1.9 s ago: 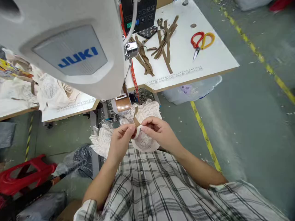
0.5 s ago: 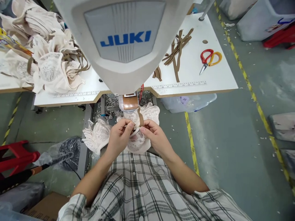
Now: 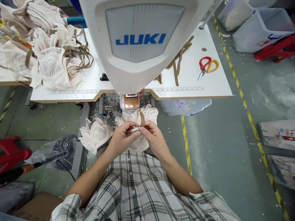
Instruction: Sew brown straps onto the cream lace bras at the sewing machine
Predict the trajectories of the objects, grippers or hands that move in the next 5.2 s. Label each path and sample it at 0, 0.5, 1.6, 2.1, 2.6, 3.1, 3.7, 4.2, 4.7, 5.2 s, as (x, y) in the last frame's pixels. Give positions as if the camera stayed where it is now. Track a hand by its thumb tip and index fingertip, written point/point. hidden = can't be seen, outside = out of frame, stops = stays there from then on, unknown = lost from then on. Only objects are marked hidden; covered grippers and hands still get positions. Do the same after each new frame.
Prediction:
cream lace bra: (138, 134) (139, 136) (121, 139) (117, 145) (118, 147) (116, 149) (116, 148) (116, 148) (120, 141) (137, 131)
red and yellow scissors: (207, 66) (213, 58) (183, 138) (150, 142) (151, 140) (150, 140) (150, 140) (152, 140) (175, 116) (196, 71)
left hand: (141, 131)/(139, 128) (128, 124)/(126, 125) (118, 132)/(119, 132) (120, 136)/(121, 138) (121, 137)/(121, 139) (121, 139)/(121, 139) (120, 140)/(121, 140) (121, 138)/(121, 141) (114, 130)/(113, 134) (127, 126)/(125, 122)
right hand: (141, 128)/(139, 128) (210, 67)/(206, 61) (179, 144)/(173, 129) (152, 149)/(144, 137) (151, 148)/(144, 136) (150, 147)/(143, 136) (149, 148)/(142, 137) (150, 147)/(143, 138) (171, 122)/(168, 115) (168, 95)/(166, 93)

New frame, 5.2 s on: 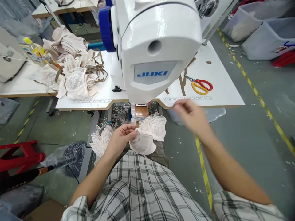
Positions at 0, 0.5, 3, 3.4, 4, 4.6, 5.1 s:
cream lace bra: (147, 136) (153, 136) (153, 119) (153, 119) (148, 118) (149, 120) (165, 128)
left hand: (138, 131)/(135, 128) (146, 130)/(141, 130) (146, 119)/(146, 105) (144, 120)/(144, 108) (136, 112)/(133, 109) (134, 114)/(130, 110) (150, 121)/(156, 123)
right hand: (174, 104)/(172, 103) (153, 122)/(149, 122) unknown

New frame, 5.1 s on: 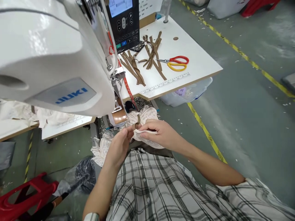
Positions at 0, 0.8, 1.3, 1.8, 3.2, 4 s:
cream lace bra: (145, 130) (141, 133) (148, 145) (156, 135) (128, 175) (149, 137)
left hand: (127, 129)/(136, 127) (122, 158)/(125, 171) (151, 177)/(136, 141) (116, 137)/(117, 130) (118, 167)/(123, 161) (136, 136)/(135, 143)
right hand: (140, 132)/(138, 133) (152, 137)/(152, 145) (157, 132)/(147, 129) (189, 113)/(197, 92) (129, 210)/(133, 203) (151, 48)/(156, 45)

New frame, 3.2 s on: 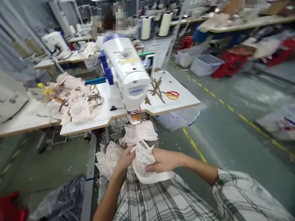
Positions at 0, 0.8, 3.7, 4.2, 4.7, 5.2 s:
cream lace bra: (144, 153) (164, 128) (144, 118) (144, 119) (146, 117) (149, 114)
left hand: (137, 147)/(138, 148) (150, 130)/(147, 139) (138, 116)/(139, 116) (138, 116)/(140, 117) (138, 117)/(138, 118) (137, 119)/(138, 118)
right hand: (146, 171)/(147, 172) (159, 84)/(162, 83) unknown

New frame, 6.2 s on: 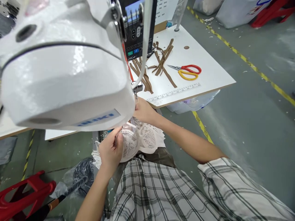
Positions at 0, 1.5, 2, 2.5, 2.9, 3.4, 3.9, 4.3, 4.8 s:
cream lace bra: (138, 138) (147, 156) (151, 154) stops
thread snips on red cord: hidden hidden hidden hidden hidden (146, 105) (204, 123) (182, 123) (140, 143)
left hand: (120, 135)/(121, 128) (131, 147)/(129, 155) (119, 151)/(117, 147) (117, 157)/(117, 152) (148, 148)/(168, 136) (130, 143)/(136, 143) (124, 139)/(127, 138) (128, 137)/(130, 136) (133, 144)/(135, 143)
right hand: (126, 110)/(127, 110) (150, 111)/(151, 111) unknown

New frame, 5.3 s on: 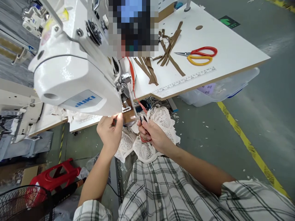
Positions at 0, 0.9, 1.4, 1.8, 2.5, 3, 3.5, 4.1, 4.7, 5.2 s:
cream lace bra: (150, 140) (150, 140) (150, 140) (150, 140) (150, 140) (150, 140) (150, 140) (150, 140) (150, 140) (139, 146)
thread snips on red cord: (142, 121) (133, 110) (179, 107) (137, 126) (172, 113) hidden hidden hidden hidden hidden
left hand: (119, 115)/(121, 117) (119, 114)/(119, 116) (131, 124)/(133, 122) (131, 121)/(131, 124) (124, 113)/(125, 118) (123, 113)/(127, 120) (125, 112)/(125, 116) (124, 114)/(126, 119) (137, 141)/(138, 142) (136, 141)/(134, 149)
right hand: (142, 120)/(139, 126) (124, 111)/(124, 112) (168, 113)/(176, 120) (138, 121)/(140, 133) (174, 115)/(175, 110) (169, 117)/(167, 114) (147, 111)/(144, 108) (126, 110)/(127, 113) (146, 120)/(145, 119) (138, 130)/(137, 129)

